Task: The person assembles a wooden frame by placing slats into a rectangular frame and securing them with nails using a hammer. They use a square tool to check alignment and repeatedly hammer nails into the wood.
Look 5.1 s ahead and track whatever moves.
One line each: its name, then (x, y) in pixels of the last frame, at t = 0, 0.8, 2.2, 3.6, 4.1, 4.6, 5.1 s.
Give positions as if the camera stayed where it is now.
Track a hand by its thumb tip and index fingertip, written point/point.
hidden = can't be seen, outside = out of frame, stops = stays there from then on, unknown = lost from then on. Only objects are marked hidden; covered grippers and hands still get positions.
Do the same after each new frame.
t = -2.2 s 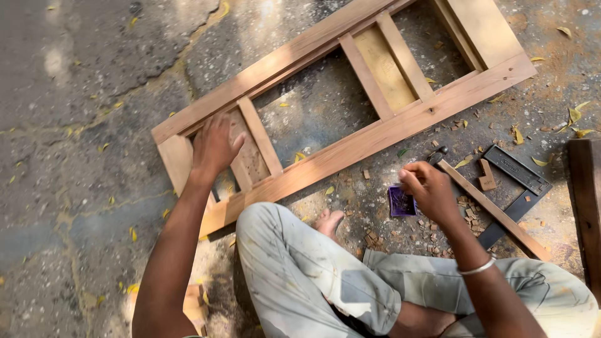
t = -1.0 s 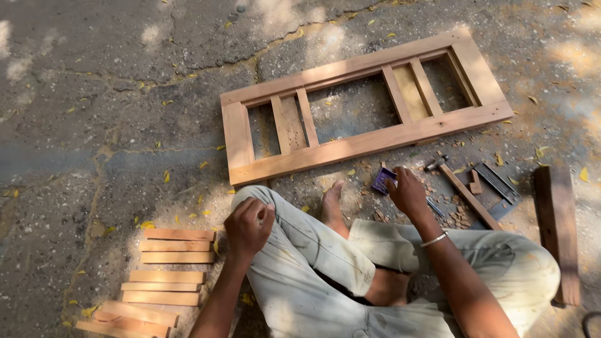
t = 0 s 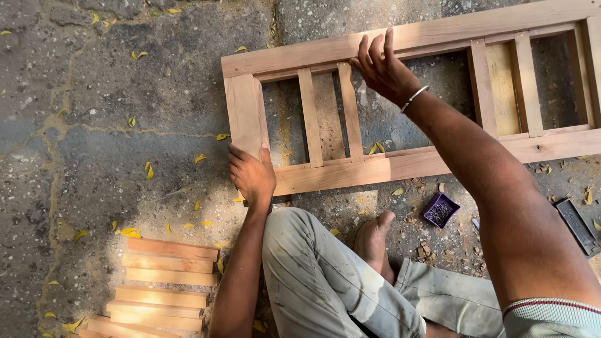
wooden-handled hammer: (547, 236) (547, 236) (528, 217) (512, 208) (513, 204) (516, 203) (523, 208)
left hand: (265, 147)/(227, 145) (265, 144)/(227, 143) (379, 183)/(375, 169) (429, 205)/(428, 199) (437, 205)/(430, 203) (336, 152)/(339, 142) (344, 148)/(359, 149)
right hand: (364, 65)/(341, 50) (369, 68)/(335, 57) (513, 246)/(526, 244) (518, 229)/(527, 228) (523, 225)/(529, 226) (529, 224)/(527, 222) (526, 230)/(539, 228)

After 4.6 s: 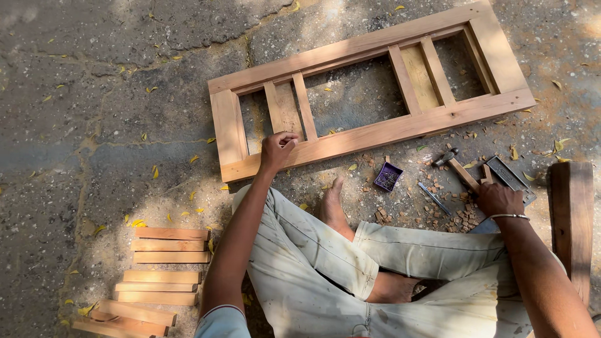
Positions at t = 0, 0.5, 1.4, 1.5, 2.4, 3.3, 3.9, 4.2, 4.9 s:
wooden-handled hammer: (466, 176) (468, 178) (468, 178) (467, 177) (409, 134) (307, 157) (315, 152) (305, 153) (311, 146)
left hand: (298, 139)/(300, 132) (309, 140)/(322, 141) (298, 127)/(298, 123) (285, 130)/(286, 122) (288, 150)/(287, 128) (290, 151)/(280, 119) (273, 143)/(284, 129) (271, 145)/(288, 134) (271, 149)/(290, 137)
right hand: (476, 190)/(478, 190) (475, 195)/(487, 193) (474, 194)/(488, 191) (474, 193)/(487, 190) (431, 188)/(441, 178) (341, 192)/(346, 180) (343, 190)/(347, 178) (338, 191)/(340, 173) (340, 186)/(341, 172)

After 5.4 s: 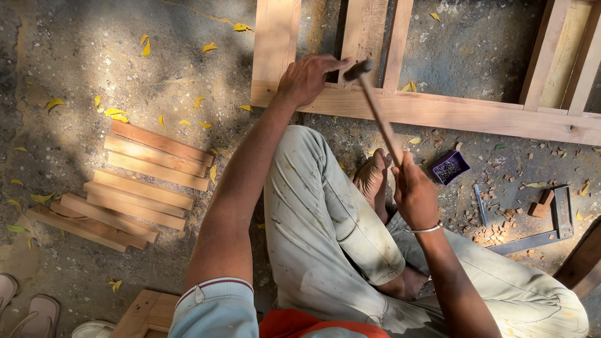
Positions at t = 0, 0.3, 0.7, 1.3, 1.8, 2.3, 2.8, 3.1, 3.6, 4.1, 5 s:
wooden-handled hammer: (378, 115) (401, 108) (407, 104) (369, 86) (340, 71) (368, 91) (409, 72) (392, 117) (405, 114) (390, 117) (375, 91)
left hand: (316, 68)/(349, 62) (315, 70)/(348, 61) (321, 71)/(347, 60) (292, 33)/(261, 20) (298, 33)/(268, 26) (299, 31)/(268, 26) (298, 37)/(270, 29) (296, 36)/(267, 27) (293, 39)/(273, 38) (291, 41)/(273, 42) unknown
right hand: (397, 168)/(406, 152) (402, 166)/(411, 149) (412, 167)/(428, 147) (427, 116)/(420, 84) (411, 100)/(390, 63) (417, 113)/(404, 77) (446, 130)/(468, 131) (406, 174)/(414, 168) (407, 169)/(416, 161) (408, 170)/(419, 163) (428, 143)/(431, 108)

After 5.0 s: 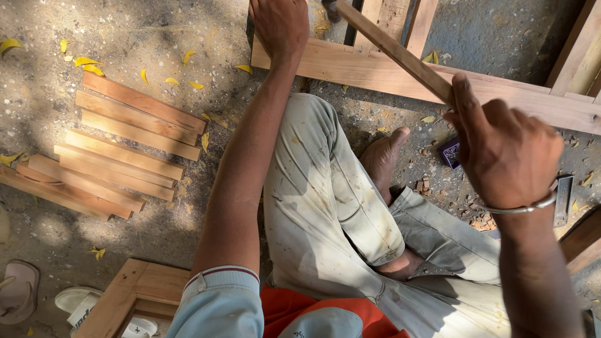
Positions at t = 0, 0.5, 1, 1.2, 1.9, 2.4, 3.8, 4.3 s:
wooden-handled hammer: (399, 54) (388, 47) (416, 62) (412, 80) (415, 77) (406, 90) (411, 89) (430, 43)
right hand: (452, 120)/(464, 80) (457, 78)/(446, 35) (453, 123)/(469, 126) (432, 146)/(444, 140) (431, 144)/(445, 139) (421, 148)/(435, 143) (425, 152)/(442, 142) (501, 101)/(523, 96)

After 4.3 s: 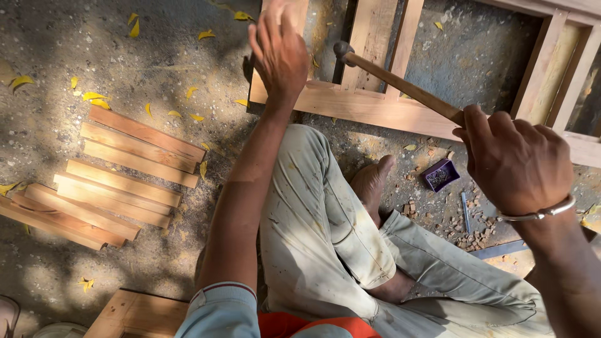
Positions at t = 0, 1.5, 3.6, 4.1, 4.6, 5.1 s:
wooden-handled hammer: (404, 85) (372, 79) (410, 255) stops
metal try square: (500, 249) (500, 249) (500, 249) (507, 231) (522, 240) outside
left hand: (291, 29)/(284, 4) (286, 32)/(276, 35) (267, 60)/(257, 41) (325, 85)/(328, 61) (324, 68)/(317, 45) (338, 64)/(330, 46)
right hand: (466, 133)/(484, 129) (425, 87)/(410, 59) (427, 272)/(438, 272) (511, 225)/(532, 224) (522, 226)/(567, 227) outside

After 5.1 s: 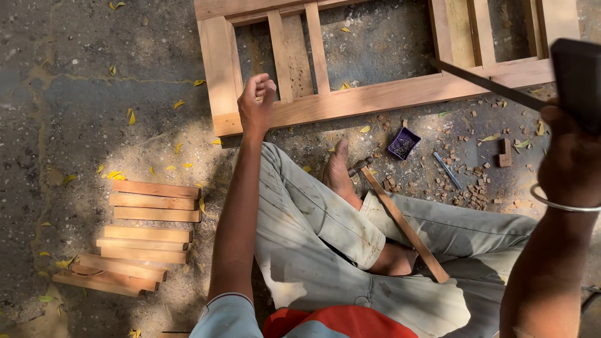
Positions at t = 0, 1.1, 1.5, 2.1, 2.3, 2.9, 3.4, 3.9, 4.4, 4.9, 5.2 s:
wooden-handled hammer: (399, 220) (399, 220) (399, 220) (399, 220) (399, 220) (399, 220) (399, 220) (399, 220) (405, 226) (371, 165) (371, 146)
metal try square: (535, 94) (250, 93) (258, 75) (250, 93) (253, 95) (185, 83) (384, 83) (597, 127) (559, 148) (554, 149) (554, 149)
left hand: (275, 85)/(267, 75) (283, 101)/(283, 92) (286, 108)/(283, 95) (282, 113)/(280, 105) (282, 115)/(281, 107) (269, 85)/(265, 98) (381, 159)/(384, 149) (363, 155)/(341, 153) (353, 136)/(355, 142) (350, 133)/(348, 134) (260, 99)/(252, 93)
right hand: (527, 110)/(567, 109) (266, 96)/(271, 82) (289, 103)/(290, 94) (290, 104)/(294, 101) (292, 104)/(295, 102) (337, 105)/(343, 93) (387, 166)/(437, 120) (579, 136)/(592, 146) (518, 123)/(542, 118) (369, 187)/(379, 179) (381, 175)/(389, 177)

